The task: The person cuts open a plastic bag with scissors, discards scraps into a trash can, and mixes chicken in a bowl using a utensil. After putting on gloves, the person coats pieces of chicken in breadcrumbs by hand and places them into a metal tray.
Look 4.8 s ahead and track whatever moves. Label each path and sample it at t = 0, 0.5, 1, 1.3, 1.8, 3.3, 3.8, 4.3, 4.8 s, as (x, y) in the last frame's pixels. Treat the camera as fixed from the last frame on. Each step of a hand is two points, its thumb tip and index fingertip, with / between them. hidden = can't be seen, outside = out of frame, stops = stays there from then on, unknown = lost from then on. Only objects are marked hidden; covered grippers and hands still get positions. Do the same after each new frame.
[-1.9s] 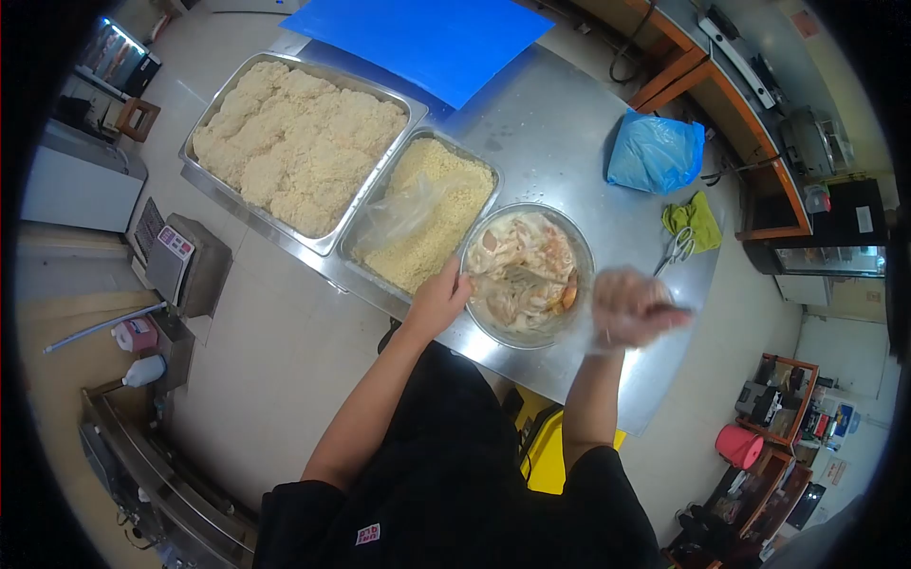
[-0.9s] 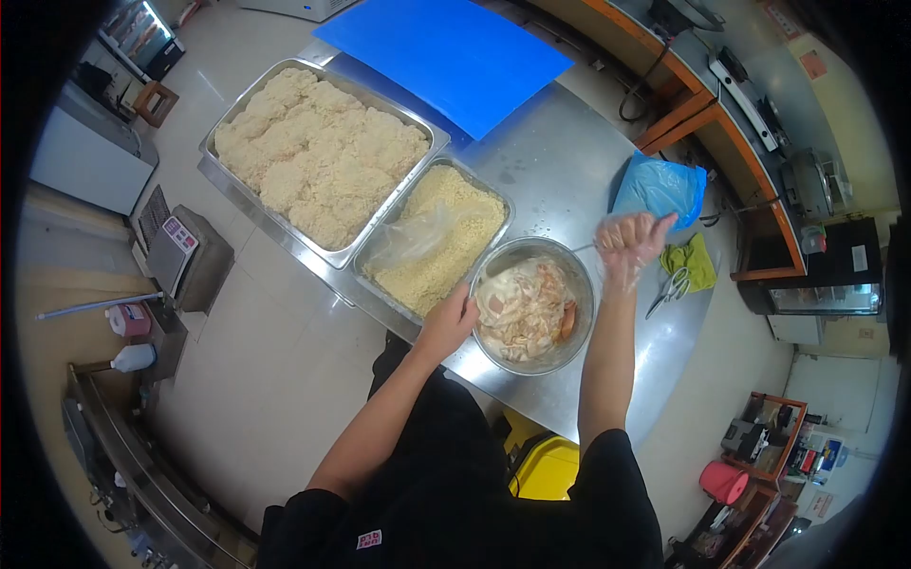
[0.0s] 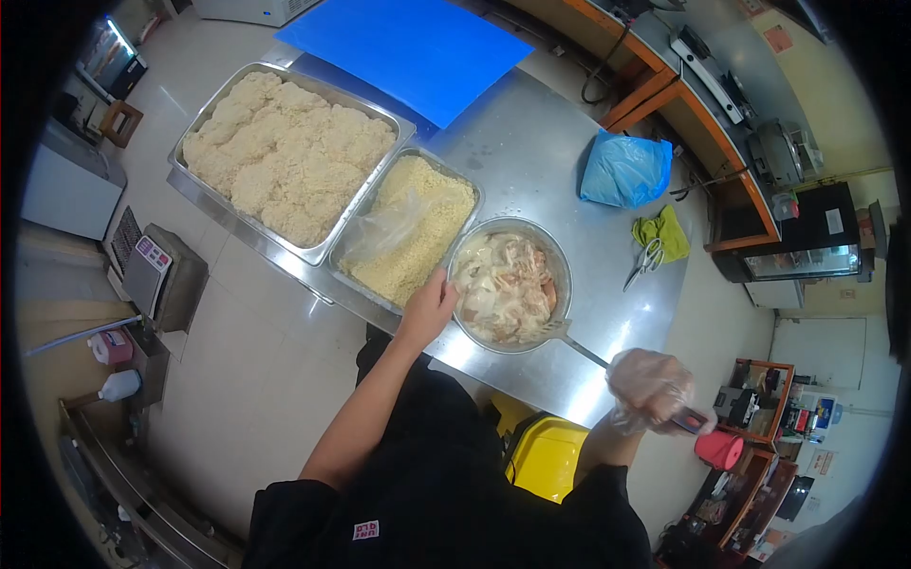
slotted metal spatula: (598, 360) (548, 310) (577, 298) (576, 299) (599, 318) (589, 309) (613, 328) (623, 331) (570, 326)
right hand: (710, 419)/(653, 403) (617, 317)/(579, 318) (687, 364)/(622, 340) (630, 385)/(591, 341) (707, 367)/(660, 346) (728, 343)/(668, 342) (742, 371)/(684, 367) (748, 375)/(688, 373) (665, 347)/(615, 351)

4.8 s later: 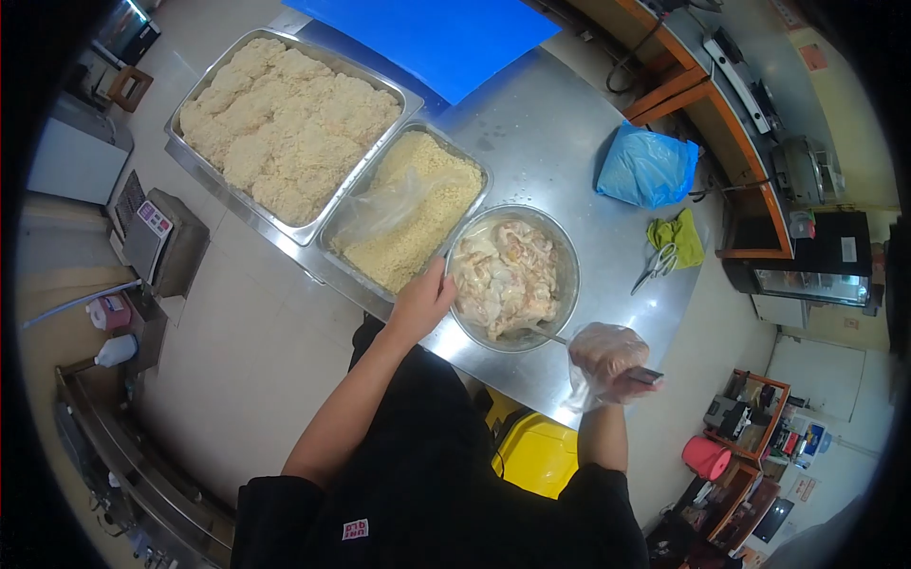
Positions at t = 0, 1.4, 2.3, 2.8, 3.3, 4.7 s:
slotted metal spatula: (569, 344) (585, 364) (564, 229) (599, 329) (596, 356) (548, 209)
right hand: (670, 386)/(615, 376) (680, 486)/(625, 439) (667, 214)/(621, 243) (726, 375)/(678, 375) (722, 410)/(676, 400) (653, 185)/(599, 219)

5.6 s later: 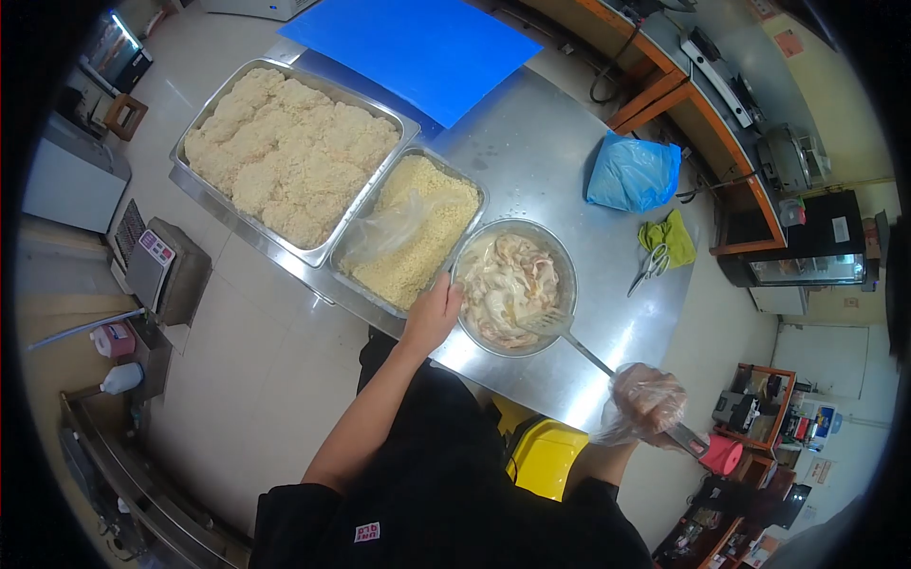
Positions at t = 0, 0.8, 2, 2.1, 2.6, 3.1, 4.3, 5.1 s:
slotted metal spatula: hidden (541, 303) (603, 281) (592, 270) (584, 283) (562, 265) (571, 350) (571, 350)
left hand: (458, 287)/(448, 289) (457, 291)/(447, 288) (456, 290)/(449, 289) (455, 290)/(448, 289) (415, 305)/(419, 311) (341, 271)/(354, 274) (350, 242)/(382, 211) (377, 204)/(403, 199)

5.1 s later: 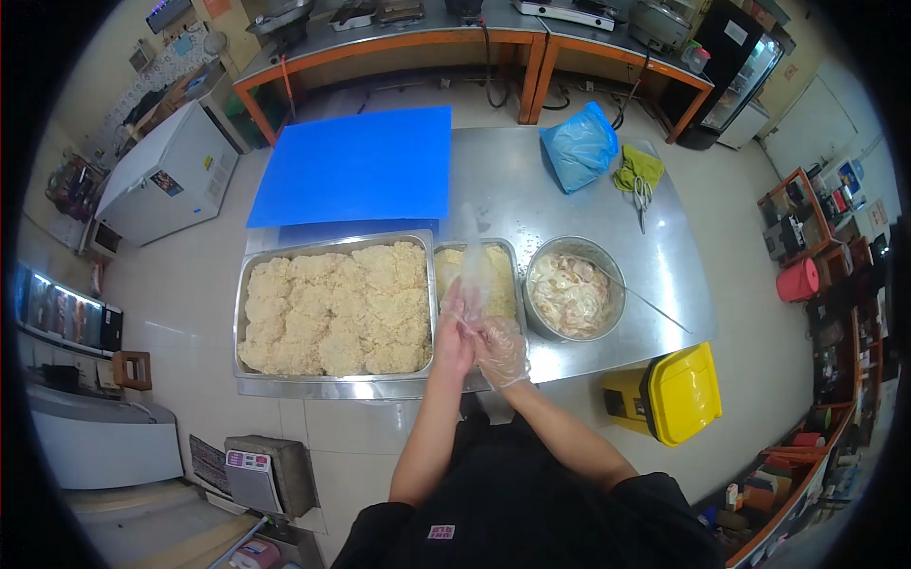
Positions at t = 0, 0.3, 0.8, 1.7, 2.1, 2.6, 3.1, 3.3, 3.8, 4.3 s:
slotted metal spatula: (639, 297) (639, 297) (639, 297) (644, 299) (619, 325) (596, 332) (599, 308) (599, 309) (609, 313) outside
left hand: (459, 301)/(469, 286) (445, 298)/(453, 285) (432, 287)/(466, 270) (440, 331)/(448, 314) (409, 351)/(415, 323) (359, 416)/(371, 381) (304, 446)/(319, 419) (288, 455)/(300, 429) (307, 470)/(325, 444) unknown
right hand: (473, 332)/(475, 327) (473, 331)/(476, 327) (469, 340)/(473, 336) (673, 336)/(671, 337) (636, 356)/(635, 364) (602, 360)/(591, 384) (601, 347)/(594, 362) (597, 349)/(589, 363) (608, 356)/(602, 340) outside

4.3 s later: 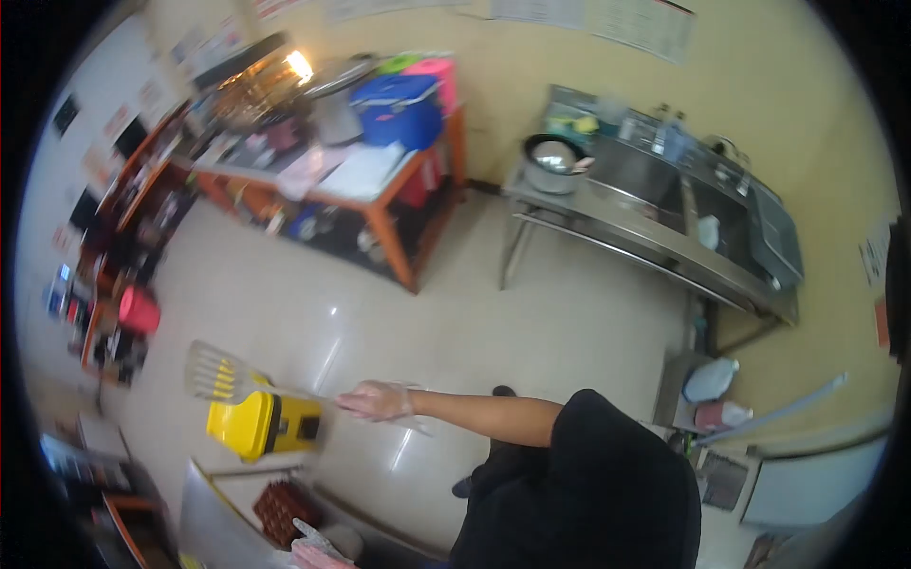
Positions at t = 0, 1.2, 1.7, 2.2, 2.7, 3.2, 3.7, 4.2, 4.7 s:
slotted metal spatula: (282, 391) (655, 194) (626, 212) hidden hidden hidden hidden hidden hidden
right hand: (345, 420)/(350, 419) (670, 214)/(669, 219) (644, 214)/(642, 215) (560, 285)/(551, 277) (476, 494)/(470, 493) (386, 561)/(380, 557) outside outside (379, 557)/(372, 555)

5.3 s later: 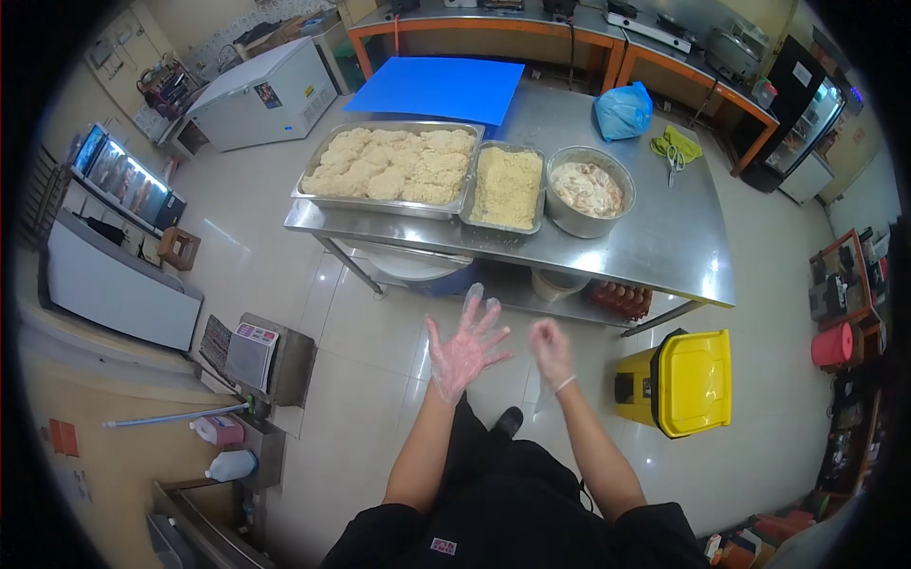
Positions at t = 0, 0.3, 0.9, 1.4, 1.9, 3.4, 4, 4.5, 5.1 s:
left hand: (427, 316)/(479, 296) (421, 323)/(478, 305) (426, 313)/(466, 292) (435, 309)/(458, 292) (445, 295)/(444, 297) (412, 178)/(379, 167) (525, 133)/(515, 119) (641, 168)/(638, 167) (536, 165)/(530, 150)
right hand: (523, 335)/(524, 334) (510, 346)/(502, 343) (501, 355)/(507, 343) (471, 380)/(472, 376) (474, 352)/(476, 347) (544, 236)/(543, 214) (618, 91)/(647, 106) (685, 101)/(663, 78) (583, 185)/(583, 180)

